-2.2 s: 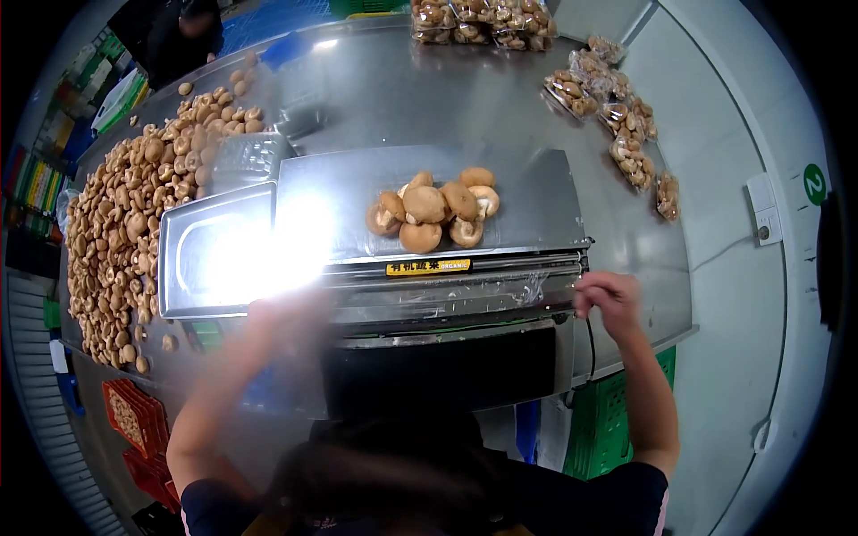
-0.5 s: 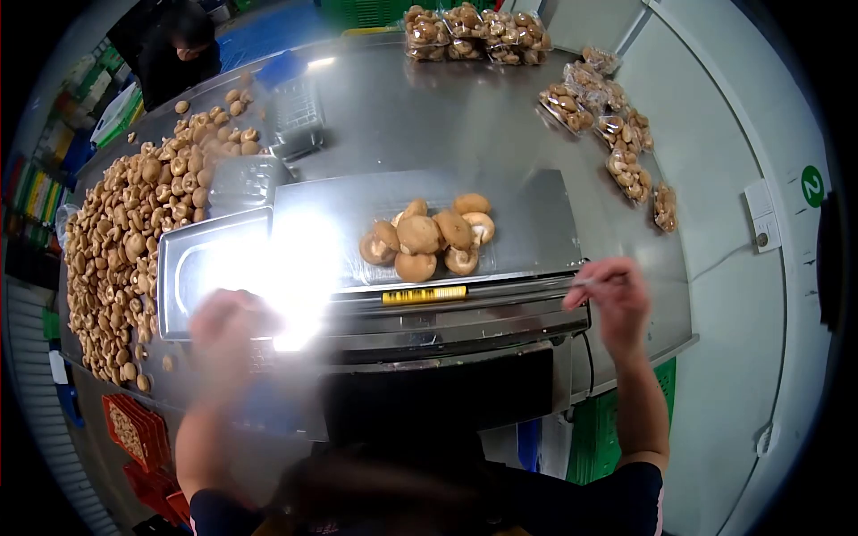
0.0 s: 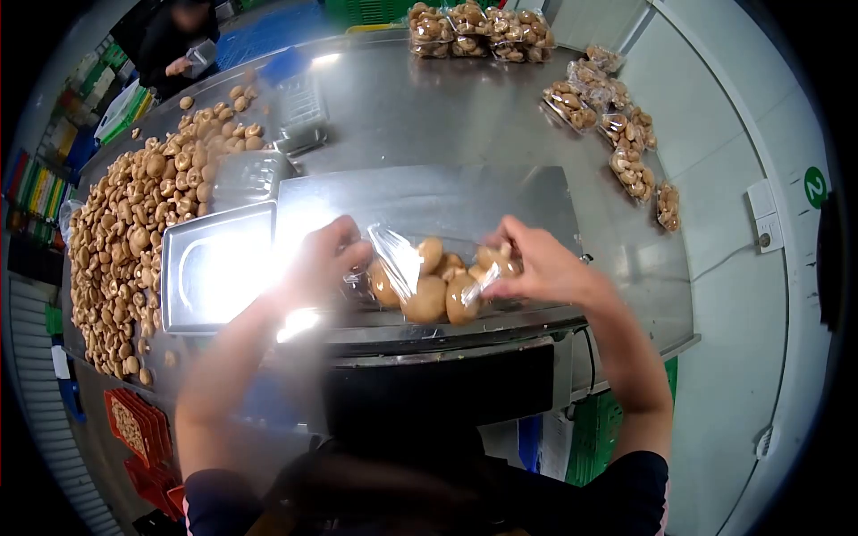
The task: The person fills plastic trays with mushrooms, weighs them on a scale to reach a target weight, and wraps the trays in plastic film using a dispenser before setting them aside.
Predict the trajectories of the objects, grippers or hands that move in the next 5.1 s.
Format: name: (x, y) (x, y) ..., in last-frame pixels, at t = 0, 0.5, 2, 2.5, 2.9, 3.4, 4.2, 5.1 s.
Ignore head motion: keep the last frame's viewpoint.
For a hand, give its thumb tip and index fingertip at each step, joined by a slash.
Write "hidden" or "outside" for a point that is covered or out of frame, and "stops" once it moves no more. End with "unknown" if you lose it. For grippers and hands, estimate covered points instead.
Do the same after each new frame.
clear plastic tray of mushrooms: (432, 281) (431, 394) (363, 526) (369, 485) (393, 344) hidden hidden hidden
clear plastic tray of mushrooms: hidden hidden hidden hidden hidden hidden (208, 188) (158, 351)
clear plastic wrapping film: (416, 268) (429, 327) (440, 305) (440, 305) hidden hidden hidden hidden
left hand: (362, 246)/(350, 248) (365, 376)/(351, 371) (348, 511)/(391, 496) (365, 463)/(420, 468) (291, 410)/(319, 413) (173, 363)/(156, 345) (147, 318)/(127, 308) (153, 366)/(160, 362)
right hand: (485, 284)/(504, 234) (475, 389)/(490, 360) (325, 504)/(327, 499) (413, 488)/(402, 473) (436, 363)/(417, 346) (199, 272)/(204, 262) (223, 199)/(216, 153) (171, 345)/(180, 333)

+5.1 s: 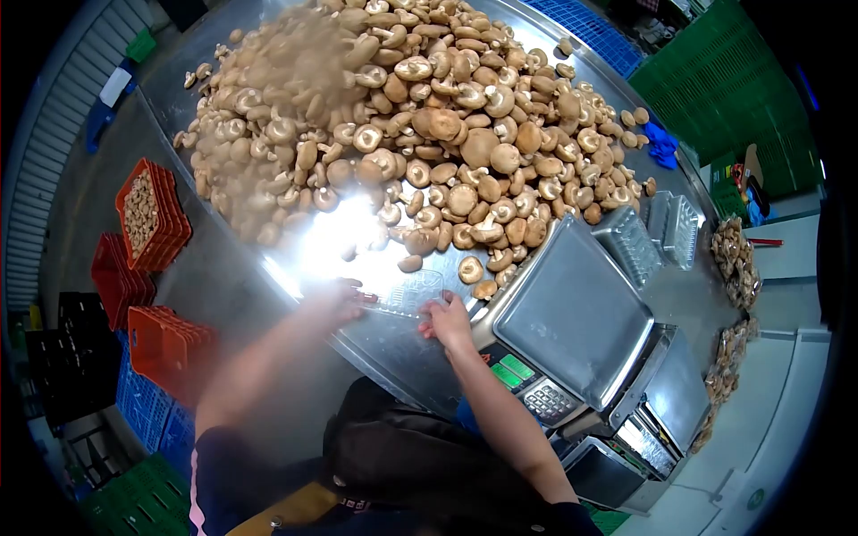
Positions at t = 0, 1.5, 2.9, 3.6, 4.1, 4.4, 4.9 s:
clear plastic tray of mushrooms: (397, 295) (403, 290) (497, 274) (571, 333) stops
brown mushroom: hidden hidden hidden hidden hidden (655, 285) (617, 383)
large brown mushroom: hidden hidden hidden hidden (471, 252) (509, 286) (534, 301)
left hand: (352, 292)/(358, 287) (361, 285)/(363, 278) (448, 280)/(451, 263) (469, 250)/(470, 231) (478, 261)/(473, 243) (502, 282)/(510, 270) (486, 320)/(486, 294)
right hand: (429, 306)/(440, 294) (446, 305)/(445, 291) (545, 312)/(549, 289) (622, 345)/(628, 332) (502, 167)/(511, 145) (635, 292)/(652, 265) (591, 391)/(613, 366)

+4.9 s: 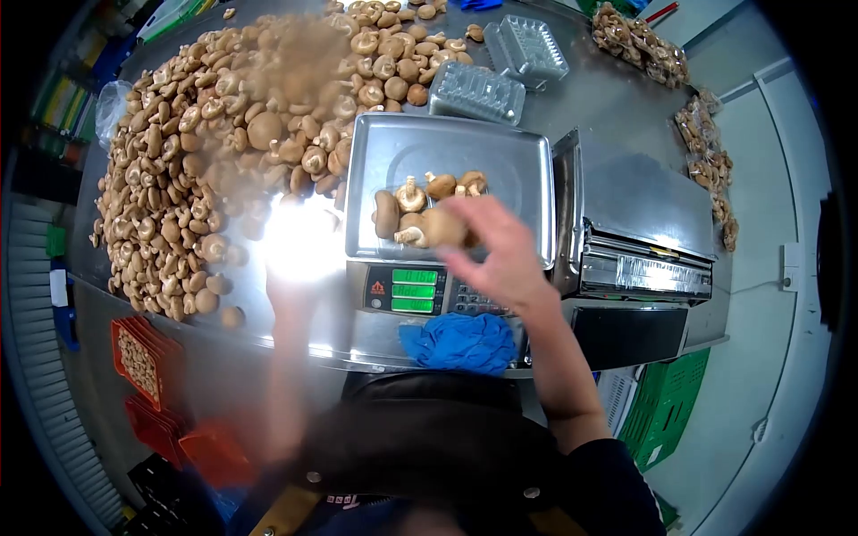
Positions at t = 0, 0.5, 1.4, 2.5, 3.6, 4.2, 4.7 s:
clear plastic tray of mushrooms: (429, 212) (429, 212) (450, 212) (668, 209) (690, 221) (663, 329) (631, 379)
clear plastic wrapping film: (650, 275) (650, 275) (650, 275) (650, 275) (660, 184) (633, 300) (621, 260)
brown mushroom: (440, 228) (340, 326) (387, 333) stops
large brown mushroom: (338, 210) (368, 207) (429, 217) (672, 205) (685, 213) (658, 339) (611, 380)
left hand: (323, 255)/(310, 234) (374, 225)/(373, 189) (412, 210)/(409, 175) (635, 209)/(629, 186) (675, 154)/(666, 140) (631, 312)/(620, 316) (568, 360)/(561, 374)
right hand: (444, 256)/(448, 213) (352, 347)/(342, 323) (493, 197)/(500, 169) (698, 214)/(693, 197) (735, 197)/(731, 187) (691, 312)/(686, 316) (663, 354)/(661, 371)

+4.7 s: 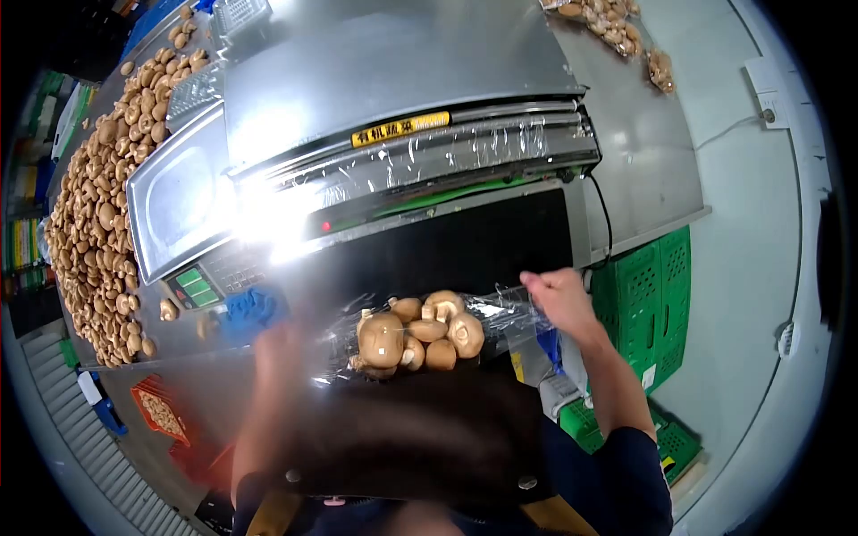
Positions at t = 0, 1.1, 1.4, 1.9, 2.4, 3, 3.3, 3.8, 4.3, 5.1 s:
clear plastic tray of mushrooms: (416, 335) (422, 338) outside outside outside stops
clear plastic tray of mushrooms: hidden hidden hidden hidden (179, 111) (87, 309) (150, 323) (128, 258) (126, 284) (167, 212)
large brown mushroom: (381, 339) (343, 400) hidden hidden hidden hidden hidden hidden hidden hidden
mushroom with pale underside: hidden hidden hidden hidden hidden hidden hidden hidden (140, 286) (191, 241)
round brown mushroom: hidden hidden hidden hidden hidden hidden hidden hidden (107, 278) (146, 191)
left hand: (301, 322)/(307, 339) (318, 382)/(339, 362) (196, 335)/(180, 326) (160, 316)/(146, 301) (136, 287)/(118, 275) (91, 311)/(91, 301) (146, 338)/(151, 333) (122, 267)/(122, 261) (128, 310)/(123, 300) (150, 241)/(146, 227)
right hand: (519, 275)/(533, 301) (389, 389)/(370, 337) (469, 62)/(417, 33) (142, 185)/(137, 164) (191, 122)/(178, 81) (89, 312)/(102, 314) (153, 316)/(167, 307) (139, 247)/(142, 227) (135, 273)/(136, 259) (203, 204)/(212, 182)

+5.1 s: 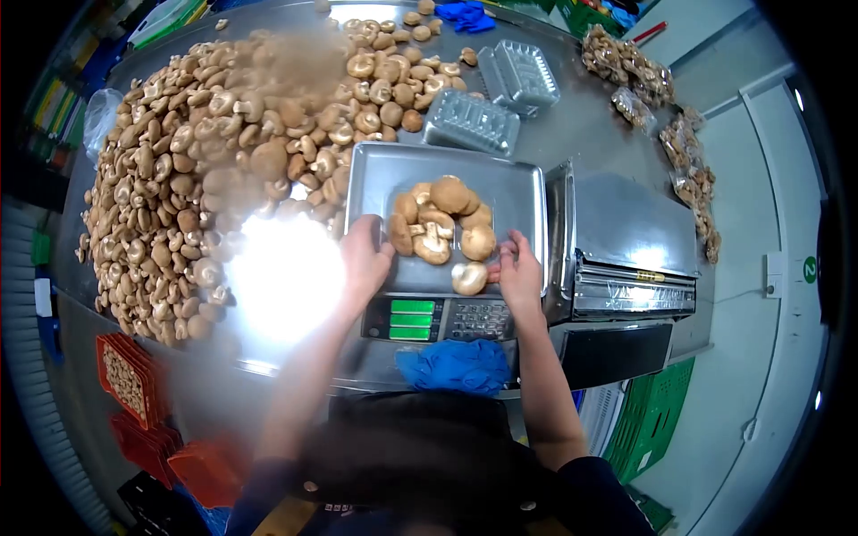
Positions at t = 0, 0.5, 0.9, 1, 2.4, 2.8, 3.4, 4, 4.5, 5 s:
clear plastic tray of mushrooms: (441, 228) (443, 225) (443, 225) (443, 225) (443, 225) (443, 225) (476, 225) (668, 244) stops
mushroom with pale underside: (469, 277) (464, 297) hidden hidden hidden hidden hidden hidden hidden hidden
round brown mushroom: (450, 194) (455, 198) (454, 202) (453, 200) (472, 228) (472, 228) (605, 237) (680, 245) stops
left hand: (381, 242)/(375, 219) (394, 306)/(401, 291) (273, 310)/(260, 296) (273, 309)/(258, 294) (258, 244)/(243, 236) (438, 244)/(445, 206) (436, 235)/(404, 194) (671, 251)/(650, 215) (618, 282)/(637, 260) (626, 304)/(628, 304)
right hand: (502, 251)/(509, 233) (459, 323)/(477, 290) (461, 211)/(468, 178) (451, 205)/(457, 171) (507, 252)/(507, 236) (497, 241)/(503, 221) (509, 225)/(537, 200) (691, 246)/(686, 228) (697, 295)/(699, 279) (715, 306)/(713, 304)

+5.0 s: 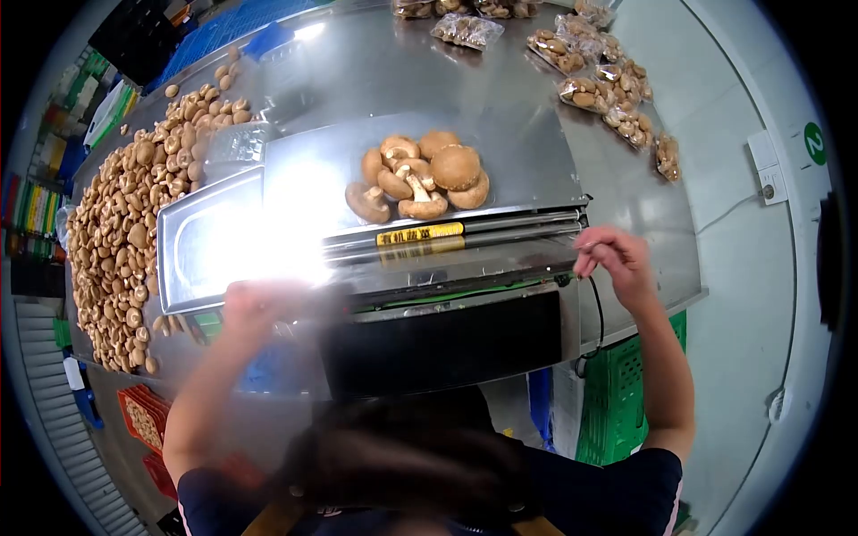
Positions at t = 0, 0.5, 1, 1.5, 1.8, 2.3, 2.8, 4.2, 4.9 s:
clear plastic tray of mushrooms: (418, 180) (416, 184) (431, 346) (397, 420) (399, 430) (400, 490) (506, 151) hidden hidden
clear plastic wrapping film: (429, 261) (420, 195) (438, 309) (435, 249) (435, 249) (435, 249) (435, 249) hidden hidden
round brown mushroom: (454, 166) (456, 180) (462, 324) (436, 424) (436, 445) hidden hidden hidden hidden
left hand: (284, 291)/(296, 290) (355, 160)/(348, 156) (362, 319)/(358, 324) (320, 399)/(320, 411) (365, 404)/(368, 410) (409, 462)/(444, 448) (279, 385)/(300, 387) (103, 358)/(100, 363) (79, 335)/(82, 333)
right hand: (598, 247)/(588, 244) (485, 140)/(496, 145) (509, 315)/(509, 316) (484, 392)/(489, 407) (393, 428)/(388, 427) (431, 437)/(413, 423) (570, 216)/(553, 214) (117, 337)/(114, 332) (74, 304)/(67, 292)

